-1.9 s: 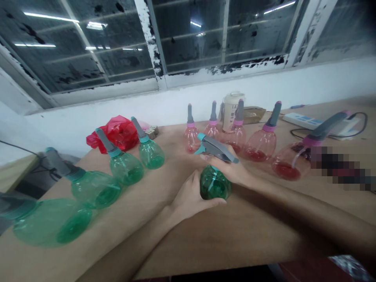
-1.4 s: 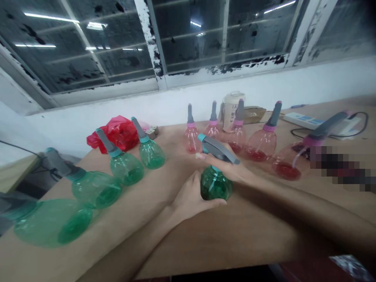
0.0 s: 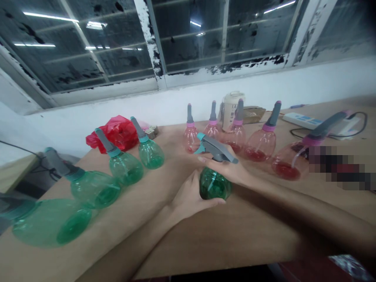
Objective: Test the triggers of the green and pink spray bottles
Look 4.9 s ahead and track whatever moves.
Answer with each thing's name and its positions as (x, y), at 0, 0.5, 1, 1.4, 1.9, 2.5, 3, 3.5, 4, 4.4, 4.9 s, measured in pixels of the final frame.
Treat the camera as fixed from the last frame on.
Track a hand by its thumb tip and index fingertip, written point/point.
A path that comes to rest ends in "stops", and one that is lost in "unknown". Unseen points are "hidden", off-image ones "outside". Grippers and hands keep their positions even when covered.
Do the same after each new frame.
green spray bottle with gray head: (214, 174) (215, 174) (215, 174) (215, 174) (215, 173) (201, 167) (178, 148) (173, 143) stops
left hand: (225, 202)/(209, 172) (225, 202)/(208, 169) (225, 202)/(208, 168) (225, 203)/(207, 169) (224, 201)/(209, 170) (207, 194)/(193, 164) (175, 177)/(175, 177) (180, 181)/(181, 183) stops
right hand: (199, 159)/(193, 150) (199, 168)/(192, 153) (207, 165)/(198, 159) (205, 164)/(197, 156) (198, 161)/(196, 147) (198, 184)/(203, 158) (169, 160)/(184, 138) (162, 153)/(178, 139) (175, 143)/(187, 137) (186, 130)/(196, 122) (189, 135)/(196, 130)

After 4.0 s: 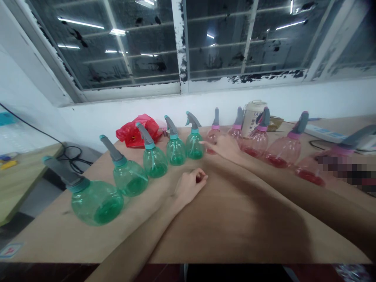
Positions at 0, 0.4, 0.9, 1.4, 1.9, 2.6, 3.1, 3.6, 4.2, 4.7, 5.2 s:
pink spray bottle with gray head: (214, 133) (214, 136) (216, 141) (225, 166) (248, 173) (237, 171) (238, 173) stops
left hand: (206, 177)/(206, 180) (205, 177)/(205, 180) (207, 178)/(206, 181) (223, 189)/(210, 165) unknown
right hand: (202, 141)/(211, 137) (212, 130)/(220, 124) (214, 135)/(220, 131) (230, 164)/(225, 152) (238, 165)/(235, 144) (232, 159)/(231, 157) (226, 151)/(228, 156) (230, 152)/(228, 153) (230, 153)/(227, 153) (229, 152)/(226, 154) (231, 153)/(229, 152)

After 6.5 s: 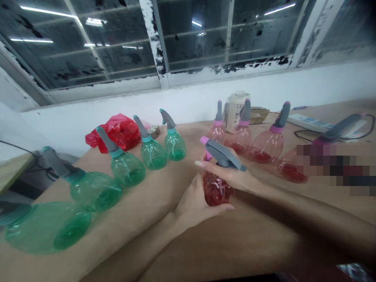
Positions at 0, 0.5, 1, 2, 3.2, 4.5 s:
pink spray bottle with gray head: (218, 181) (218, 180) (217, 180) (219, 182) (219, 181) (214, 174)
left hand: (232, 209)/(214, 167) (232, 207)/(214, 170) (231, 208)/(213, 168) (232, 210)/(214, 168) (232, 208)/(213, 168) (222, 198)/(205, 164)
right hand: (200, 164)/(202, 162) (201, 163)/(200, 157) (203, 162)/(203, 159) (199, 163)/(205, 167) (203, 163)/(200, 156) (218, 181)/(210, 168)

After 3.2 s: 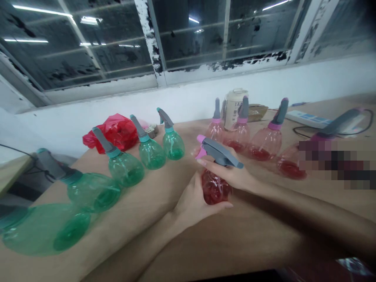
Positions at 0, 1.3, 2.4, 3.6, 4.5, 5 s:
pink spray bottle with gray head: (216, 180) (211, 171) (194, 136) (193, 132) stops
pink spray bottle with gray head: (216, 130) (216, 130) (216, 130) (214, 133) (215, 173) (215, 190)
left hand: (231, 206)/(212, 167) (221, 196)/(204, 163) (200, 179)/(197, 168) (200, 180)/(197, 169) (211, 180)/(197, 158) (217, 165)/(216, 154)
right hand: (200, 162)/(198, 155) (216, 179)/(208, 166) (188, 133)/(196, 126) (211, 127)/(216, 126) (206, 192)/(217, 164) (207, 219)/(211, 171)

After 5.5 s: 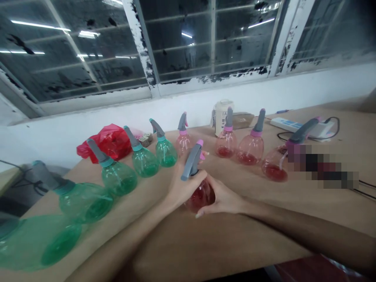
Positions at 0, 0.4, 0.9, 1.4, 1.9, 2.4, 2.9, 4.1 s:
left hand: (201, 171)/(205, 155) (207, 167)/(205, 165) (203, 168)/(207, 155) (205, 170)/(210, 157) (208, 168)/(209, 155) (207, 167)/(205, 173) (208, 166)/(210, 158) (208, 166)/(209, 168)
right hand: (198, 219)/(191, 176) (199, 220)/(193, 174) (201, 219)/(194, 176) (200, 219)/(194, 171) (200, 219)/(194, 171) (200, 227)/(193, 177) (202, 223)/(196, 177) (201, 223)/(197, 177)

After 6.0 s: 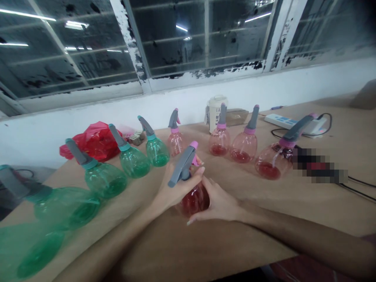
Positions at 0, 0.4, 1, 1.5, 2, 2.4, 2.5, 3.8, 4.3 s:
pink spray bottle with gray head: (193, 192) (193, 191) (193, 191) (193, 192) (193, 190) (193, 190) (193, 187) (199, 138) (198, 136)
left hand: (203, 169)/(200, 169) (204, 170)/(204, 158) (203, 172)/(205, 162) (203, 168)/(198, 172) (202, 169)/(203, 160) unknown
right hand: (191, 226)/(188, 173) (191, 224)/(189, 176) (191, 225)/(189, 174) (190, 226)/(188, 175) (191, 223)/(189, 174) (192, 223)/(188, 173) (192, 217)/(190, 172) (223, 143)/(225, 136) (219, 139)/(228, 125)

